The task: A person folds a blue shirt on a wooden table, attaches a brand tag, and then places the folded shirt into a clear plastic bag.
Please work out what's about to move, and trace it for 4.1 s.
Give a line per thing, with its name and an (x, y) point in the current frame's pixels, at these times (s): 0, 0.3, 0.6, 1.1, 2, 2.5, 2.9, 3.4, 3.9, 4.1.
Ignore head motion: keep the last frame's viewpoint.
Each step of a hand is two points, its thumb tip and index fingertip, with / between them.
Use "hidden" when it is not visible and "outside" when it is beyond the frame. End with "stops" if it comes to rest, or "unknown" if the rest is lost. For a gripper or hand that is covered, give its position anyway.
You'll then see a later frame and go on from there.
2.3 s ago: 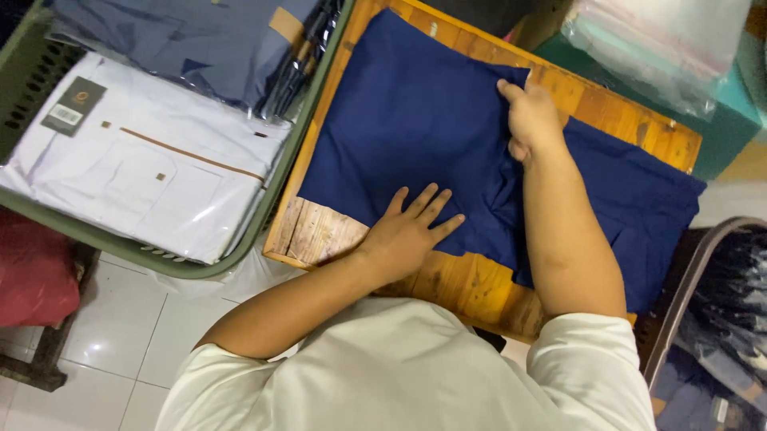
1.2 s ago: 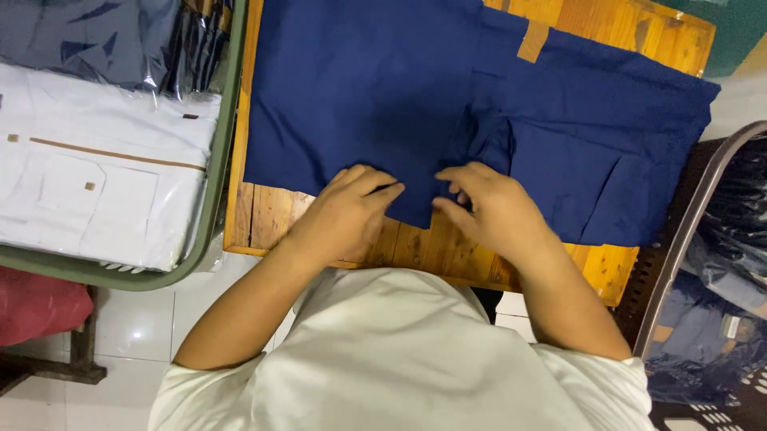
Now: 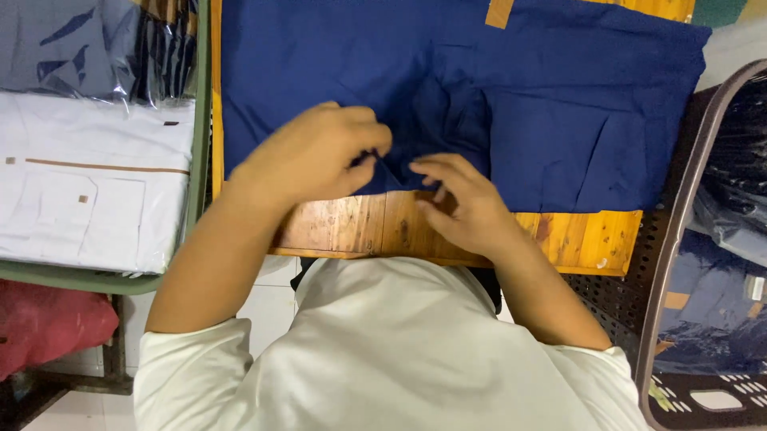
navy blue shirt with tan trim: (449, 102) (448, 91) (447, 93) (448, 96) (439, 96) (437, 92) (439, 96) (444, 93) (450, 87) (446, 84)
left hand: (375, 164)/(379, 159) (361, 155)/(364, 145) (364, 155)/(368, 147) (358, 184)/(385, 125) (238, 166)/(250, 160) (287, 173)/(261, 140) (352, 155)/(323, 78) (262, 23)/outside outside outside
right hand: (417, 200)/(411, 164) (377, 158)/(377, 128) (428, 93)/(421, 96) (441, 114)/(406, 85) (415, 172)/(432, 182) (417, 165)/(445, 151) (320, 123)/(348, 51) (357, 70)/(373, 25) (347, 51)/outside (346, 49)/outside

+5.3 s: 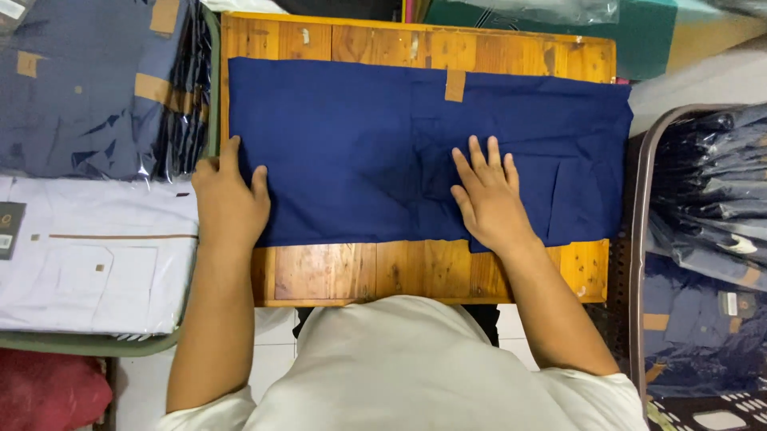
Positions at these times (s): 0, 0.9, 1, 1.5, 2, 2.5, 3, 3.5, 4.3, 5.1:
navy blue shirt with tan trim: (425, 158) (441, 157) (443, 158) (445, 165) (444, 164) (441, 165) (440, 159) stops
left hand: (260, 169)/(234, 139) (450, 175)/(469, 155) (447, 171)/(466, 155) (461, 241)/(463, 238) (482, 239)/(478, 242) (479, 243)/(475, 250) (484, 242)/(477, 246) (487, 243)/(484, 246) (486, 244)/(481, 192) (298, 196)/(279, 161)
right hand: (455, 187)/(454, 152) (569, 211)/(585, 194) (567, 213)/(583, 192) (491, 257)/(499, 225) (489, 239)/(493, 206) (479, 256)/(496, 217) (457, 258)/(482, 232) (454, 255)/(472, 243) (500, 198)/(512, 159) (404, 200)/(415, 156)

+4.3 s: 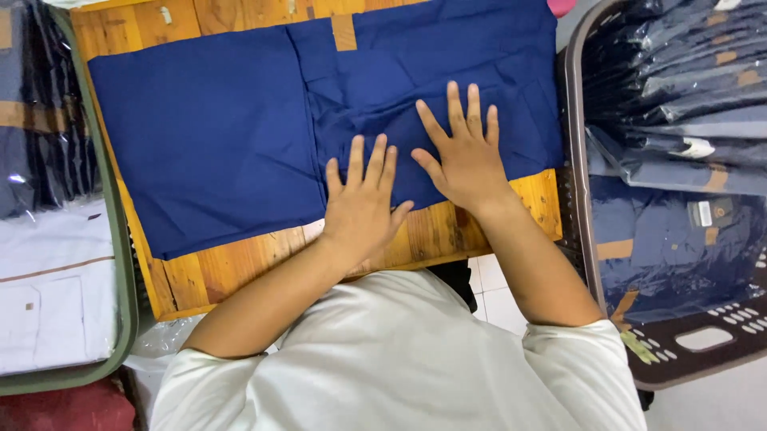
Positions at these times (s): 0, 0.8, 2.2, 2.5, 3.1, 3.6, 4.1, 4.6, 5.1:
navy blue shirt with tan trim: (336, 120) (335, 116) (394, 106) (416, 100) (452, 96) (390, 93) (392, 94) (398, 93) (401, 94)
left hand: (412, 202)/(393, 147) (195, 192)/(164, 158) (399, 76)/(359, 60) (453, 139)/(461, 74) (378, 105)/(340, 94) (314, 116)/(267, 100) (394, 191)/(355, 110) (367, 209)/(377, 151) (368, 220)/(396, 176)
right hand: (413, 150)/(420, 102) (313, 173)/(318, 122) (389, 14)/(373, 36) (459, 84)/(452, 62) (547, 73)/(562, 32) (480, 85)/(474, 65) (496, 77)/(481, 47) (507, 64)/(492, 39) (433, 114)/(439, 66)

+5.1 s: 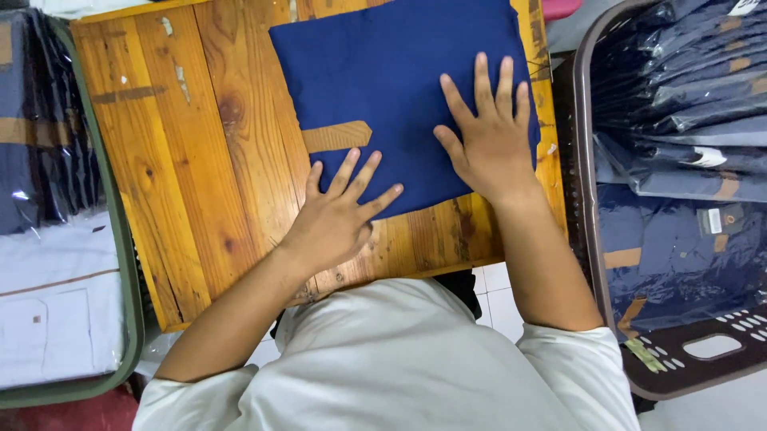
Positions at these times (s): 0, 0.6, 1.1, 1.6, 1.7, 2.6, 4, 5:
navy blue shirt with tan trim: (405, 105) (405, 105) (415, 108) (462, 107) (440, 118) (370, 141) stops
left hand: (372, 231)/(400, 188) (379, 147)/(356, 90) (362, 131)/(341, 107) (435, 197)/(483, 184) (442, 216)/(492, 202) (348, 206)/(326, 154) (180, 176)/(171, 174) (343, 212)/(327, 160)
right hand: (437, 126)/(444, 77) (443, 133)/(455, 83) (429, 143)/(450, 119) (461, 76)/(411, 81) (460, 75)/(415, 80) (443, 122)/(454, 115) (307, 236)/(295, 173) (366, 173)/(371, 120)

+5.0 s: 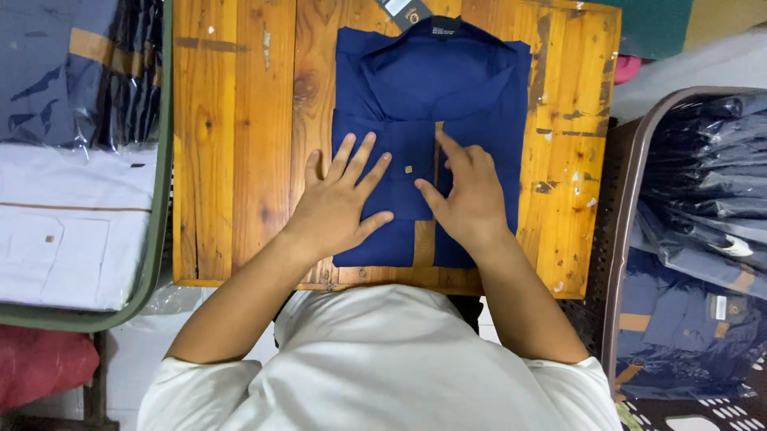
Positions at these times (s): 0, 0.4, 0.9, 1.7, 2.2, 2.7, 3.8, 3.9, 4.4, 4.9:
navy blue shirt with tan trim: (428, 150) (426, 155) (427, 156) (423, 166) stops
black brand tag: (405, 11) (405, 11) (405, 11) (432, 5) outside (401, 72) (445, 124) (438, 124) (429, 133) (430, 139)
left hand: (392, 212)/(389, 159) (429, 205)/(437, 154) (440, 106)/(441, 75) (423, 29)/(433, 36) (434, 13)/outside (419, 79)/(404, 53) (436, 130)/(443, 118) (426, 130)/(421, 109) (445, 155)/(441, 120) (435, 168)/(443, 144)
right hand: (423, 181)/(443, 133) (469, 136)/(472, 106) outside outside outside (434, 68)/(433, 56) (456, 106)/(454, 135) (449, 111)/(451, 136) (444, 102)/(439, 134) (461, 100)/(465, 99)

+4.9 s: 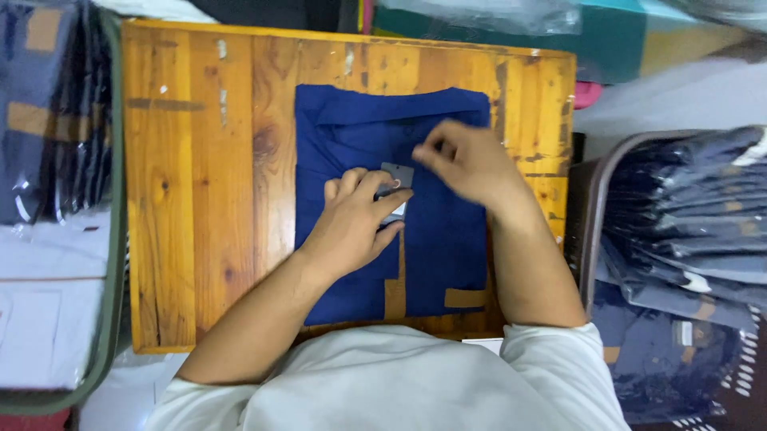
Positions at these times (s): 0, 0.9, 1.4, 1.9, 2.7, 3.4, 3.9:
right hand: (423, 154)/(428, 152) (456, 25)/(482, 8) outside outside outside (503, 2)/outside (500, 6)/(503, 12)

